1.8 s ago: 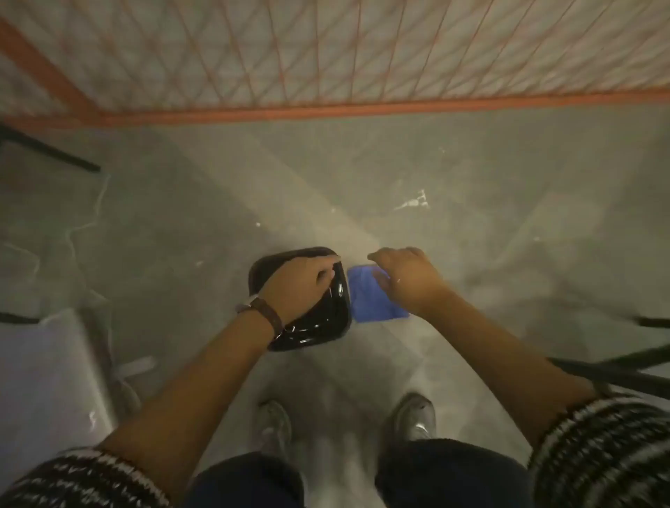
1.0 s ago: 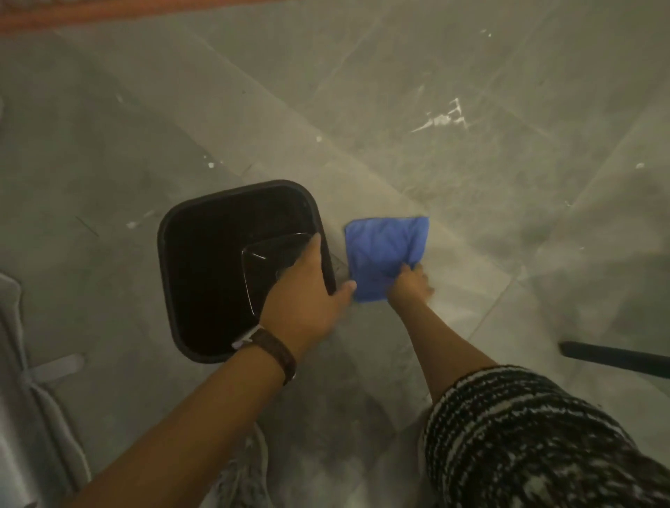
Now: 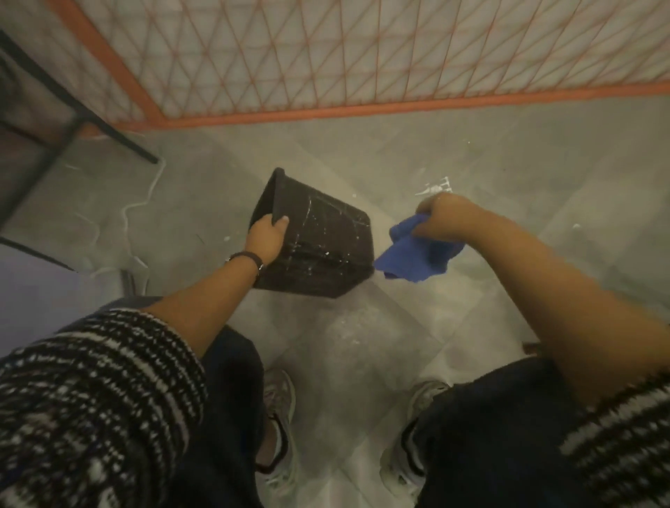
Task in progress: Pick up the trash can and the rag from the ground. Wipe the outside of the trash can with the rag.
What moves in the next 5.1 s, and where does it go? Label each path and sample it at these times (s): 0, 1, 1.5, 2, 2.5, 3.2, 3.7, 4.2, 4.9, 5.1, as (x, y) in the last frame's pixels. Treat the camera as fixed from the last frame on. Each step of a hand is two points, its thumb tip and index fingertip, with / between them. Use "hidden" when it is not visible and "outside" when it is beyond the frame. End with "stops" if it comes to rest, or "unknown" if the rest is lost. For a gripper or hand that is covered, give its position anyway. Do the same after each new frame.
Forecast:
black plastic trash can: (314, 238) (291, 219) (290, 211) (290, 205) (280, 202) (283, 203) (288, 195) (294, 189) (301, 191) (299, 196)
blue rag: (418, 252) (344, 243) (354, 240) (353, 219) (316, 225) (303, 225) (329, 205) (332, 216) (397, 220) (382, 208)
left hand: (287, 216)/(285, 223) (268, 177)/(266, 202) (258, 165)/(261, 188) (259, 162)/(261, 185) (253, 156)/(257, 180) (252, 153)/(247, 186) (253, 156)/(253, 180) (252, 155)/(256, 171) (256, 158)/(262, 181) (253, 159)/(258, 176)
right hand: (416, 227)/(418, 223) (351, 256)/(353, 234) (372, 245)/(359, 236) (364, 228)/(365, 209) (339, 249)/(323, 225) (336, 249)/(310, 226) (356, 233)/(336, 208) (365, 235)/(341, 218) (419, 205)/(408, 201) (402, 208)/(383, 193)

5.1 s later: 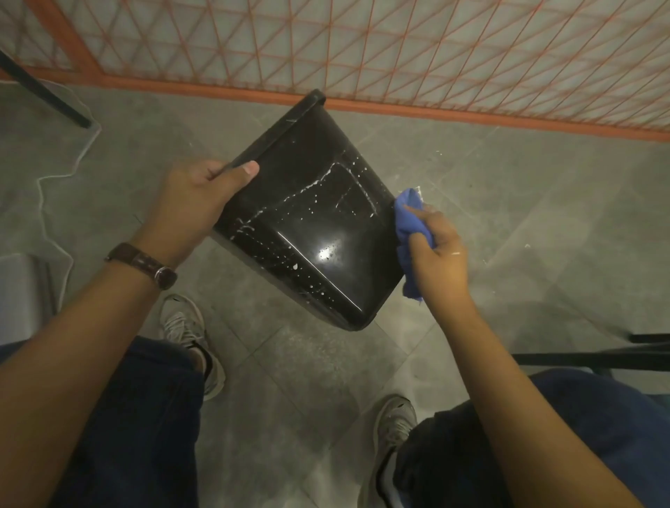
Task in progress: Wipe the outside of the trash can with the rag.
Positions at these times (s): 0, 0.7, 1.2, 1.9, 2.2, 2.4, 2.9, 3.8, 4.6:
black plastic trash can: (316, 215) (323, 224) (318, 224) (323, 225) (321, 224) (319, 223) (335, 227) (334, 245) (335, 227)
blue rag: (411, 239) (406, 228) (393, 223) (375, 242) (354, 231) (388, 229) (370, 208) (342, 221) (381, 223)
left hand: (254, 158)/(259, 180) (270, 169)/(264, 197) (268, 171)/(270, 195) (276, 170)/(278, 198) (278, 167)/(263, 202) (275, 168)/(257, 198) (286, 174)/(275, 204) (302, 183)/(273, 215) (285, 181)/(272, 209)
right hand: (414, 232)/(395, 213) (406, 229)/(391, 203) (400, 231)/(382, 203) (384, 246)/(357, 231) (362, 252)/(334, 222) (399, 235)/(375, 209) (374, 234)/(355, 195) (361, 234)/(328, 209) (399, 234)/(369, 214)

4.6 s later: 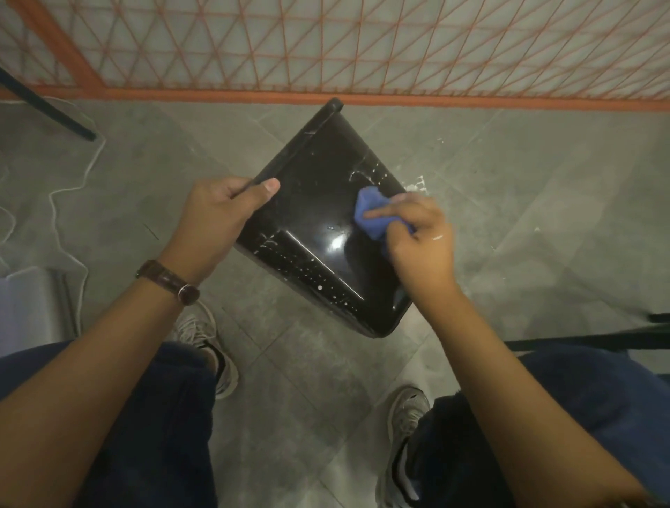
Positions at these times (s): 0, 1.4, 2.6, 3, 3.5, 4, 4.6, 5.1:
black plastic trash can: (331, 220) (346, 242) (340, 251) (338, 256) (342, 258) (351, 275) (311, 284) (316, 285)
blue rag: (377, 214) (393, 192) (367, 198) (315, 234) (409, 210) (329, 197) (327, 204) (347, 215)
left hand: (277, 178)/(269, 206) (304, 198)/(273, 228) (300, 188)/(265, 227) (302, 187)/(277, 222) (298, 206)/(271, 230) (312, 204)/(282, 235) (338, 239)/(327, 234) (322, 242)/(343, 224)
right hand: (396, 223)/(365, 205) (392, 195)/(378, 165) (374, 211)/(352, 185) (313, 249)/(286, 215) (415, 185)/(400, 178) (328, 201)/(310, 177) (324, 210)/(305, 179) (345, 217)/(328, 206)

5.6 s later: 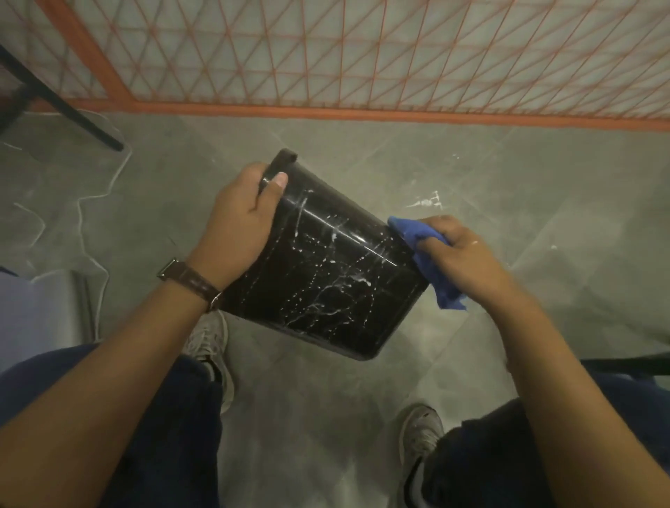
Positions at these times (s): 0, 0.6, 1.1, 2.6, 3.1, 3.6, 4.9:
black plastic trash can: (316, 262) (313, 272) (304, 271) (321, 290) (333, 304) (332, 301) (339, 300)
blue rag: (428, 257) (383, 233) (386, 232) (378, 230) (363, 240) (357, 240) (350, 238)
left hand: (281, 171)/(287, 184) (277, 164)/(280, 192) (257, 156)/(265, 184) (309, 183)/(319, 211) (328, 201)/(339, 215) (325, 193)/(330, 215) (318, 189)/(325, 207)
right hand: (418, 237)/(402, 234) (392, 250)/(364, 221) (404, 242)/(371, 216) (385, 238)/(356, 212) (367, 242)/(336, 213) (377, 244)/(342, 225) (361, 251)/(326, 222)

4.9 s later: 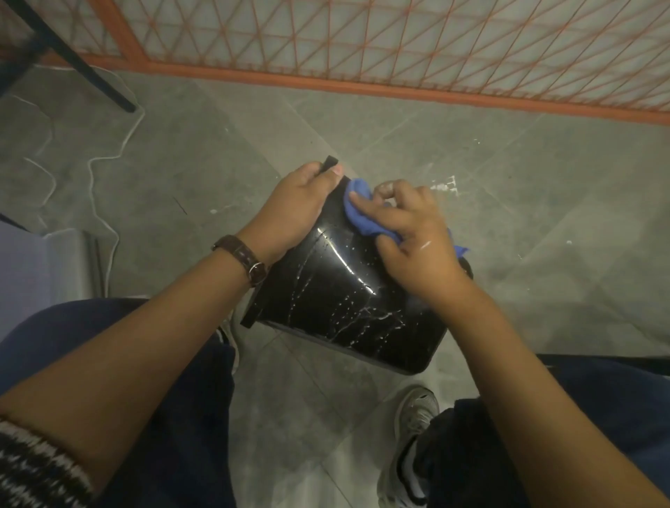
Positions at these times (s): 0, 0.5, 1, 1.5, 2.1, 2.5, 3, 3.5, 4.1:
black plastic trash can: (354, 277) (348, 260) (343, 252) (347, 232) (348, 210) (357, 191) (348, 169) (360, 182) (352, 197)
blue rag: (371, 214) (371, 226) (399, 230) (489, 236) (450, 309) (463, 279) (520, 266) (477, 221) (535, 184)
left hand: (341, 160)/(346, 180) (323, 147)/(328, 171) (313, 137)/(321, 165) (286, 121)/(299, 150) (320, 150)/(331, 164) (303, 123)/(323, 146) (288, 122)/(311, 130) (291, 114)/(321, 132) (297, 118)/(316, 145)
right hand: (380, 227)/(346, 195) (384, 236)/(346, 216) (421, 229)/(385, 220) (491, 206)/(477, 190) (459, 279)/(445, 275) (484, 252)/(471, 245) (573, 227)/(524, 225) (499, 190)/(495, 174) (523, 194)/(581, 158)

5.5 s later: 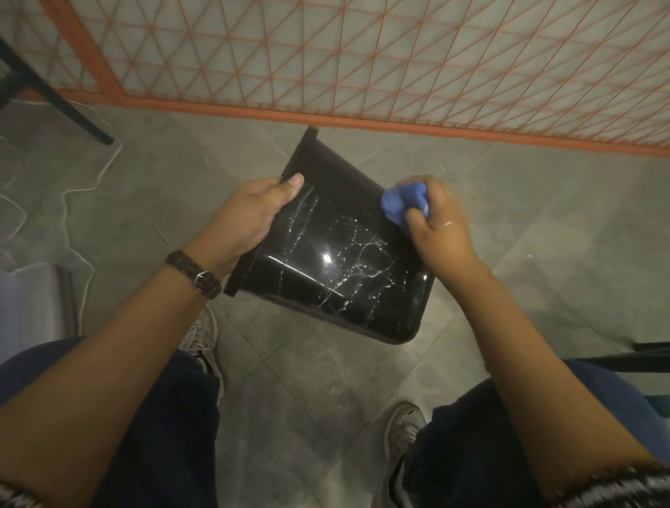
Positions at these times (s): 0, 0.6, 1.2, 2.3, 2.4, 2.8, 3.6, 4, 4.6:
black plastic trash can: (333, 243) (327, 260) (340, 242) (344, 242) (346, 243) (338, 242) (330, 247) (326, 244) (324, 246)
blue rag: (404, 204) (345, 182) (440, 228) (416, 230) (401, 227) (384, 239) (367, 256) (373, 257) (398, 247)
left hand: (304, 177)/(323, 203) (304, 186)/(315, 206) (300, 171)/(317, 198) (311, 179)/(312, 211) (315, 181)/(319, 213) (311, 175)/(302, 197) (298, 180)/(306, 207) (295, 174)/(294, 198) (280, 175)/(293, 198)
right hand: (414, 207)/(402, 194) (356, 191)/(336, 174) (441, 239)/(440, 223) (413, 233)/(410, 223) (403, 234)/(399, 219) (386, 248)/(382, 240) (373, 263)/(369, 253) (381, 259)/(373, 261) (407, 246)/(397, 248)

